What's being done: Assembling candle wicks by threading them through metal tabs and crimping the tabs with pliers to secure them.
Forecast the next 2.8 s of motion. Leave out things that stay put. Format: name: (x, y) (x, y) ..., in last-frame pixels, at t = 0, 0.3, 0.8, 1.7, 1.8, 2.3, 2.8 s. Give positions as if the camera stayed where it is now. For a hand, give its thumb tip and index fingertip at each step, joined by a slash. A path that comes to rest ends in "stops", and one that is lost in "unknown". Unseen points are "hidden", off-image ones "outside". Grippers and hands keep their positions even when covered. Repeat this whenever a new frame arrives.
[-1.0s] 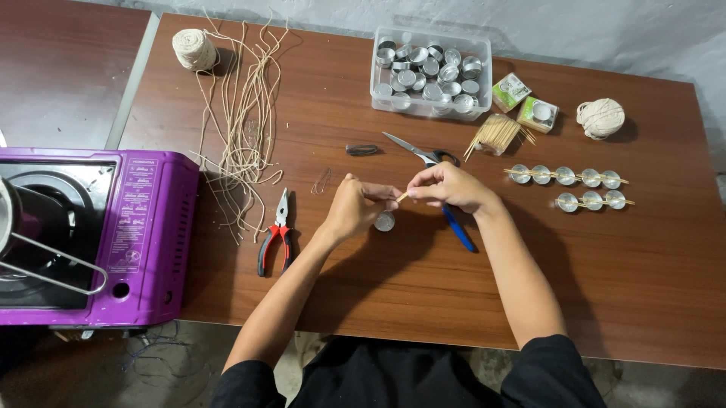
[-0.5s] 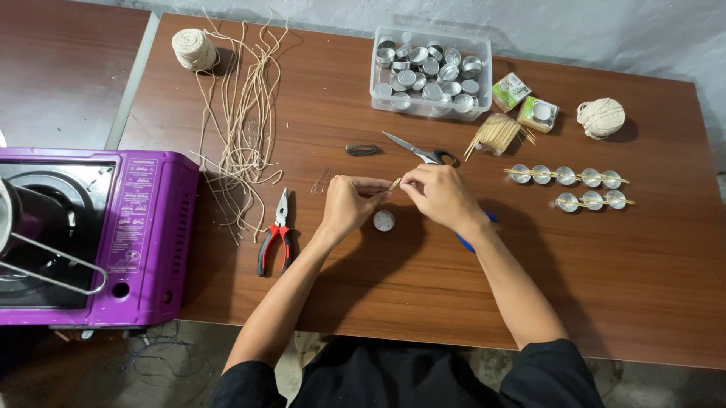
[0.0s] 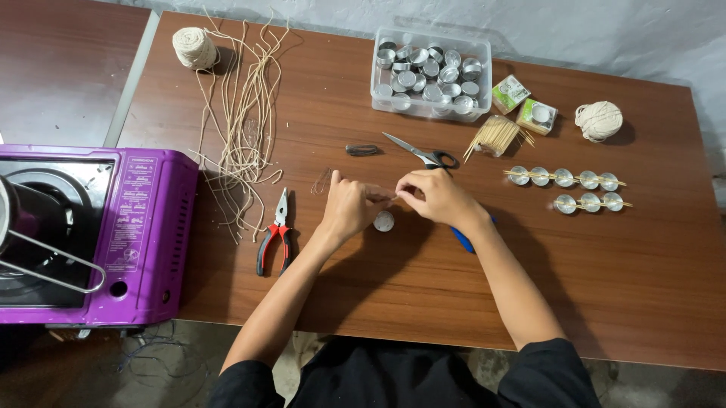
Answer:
small wooden toothpick bundle: (391, 197) (395, 184) (394, 190) (373, 169) (374, 170) (380, 180) (386, 188)
left hand: (387, 203)/(390, 197) (393, 186)/(390, 166) (397, 192)/(386, 172) (378, 170)/(349, 160) (378, 172)/(352, 163) (381, 181)/(361, 162) (391, 186)/(362, 175)
right hand: (400, 194)/(399, 193) (405, 181)/(401, 178) (406, 188)/(403, 193) (391, 174)/(391, 172) (391, 174)/(393, 173) (392, 182)/(394, 180) (400, 189)/(397, 184)

